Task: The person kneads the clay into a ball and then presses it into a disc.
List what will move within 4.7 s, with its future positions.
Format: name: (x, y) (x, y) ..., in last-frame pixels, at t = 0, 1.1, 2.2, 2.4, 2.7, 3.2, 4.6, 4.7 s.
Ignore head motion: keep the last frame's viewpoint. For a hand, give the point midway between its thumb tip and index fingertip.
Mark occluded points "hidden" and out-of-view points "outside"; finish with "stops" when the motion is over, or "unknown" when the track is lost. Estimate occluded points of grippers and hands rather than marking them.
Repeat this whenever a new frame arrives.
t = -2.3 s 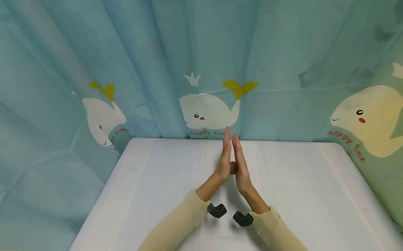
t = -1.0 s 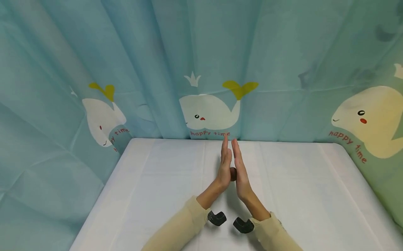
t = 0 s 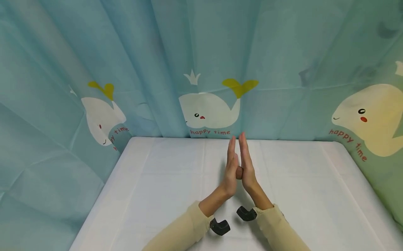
left hand: (234, 145) (228, 138) (227, 141) (222, 142) (210, 145) (198, 146) (184, 135) (182, 135)
right hand: (245, 141) (237, 148) (243, 143) (240, 145) (225, 154) (218, 160) unknown

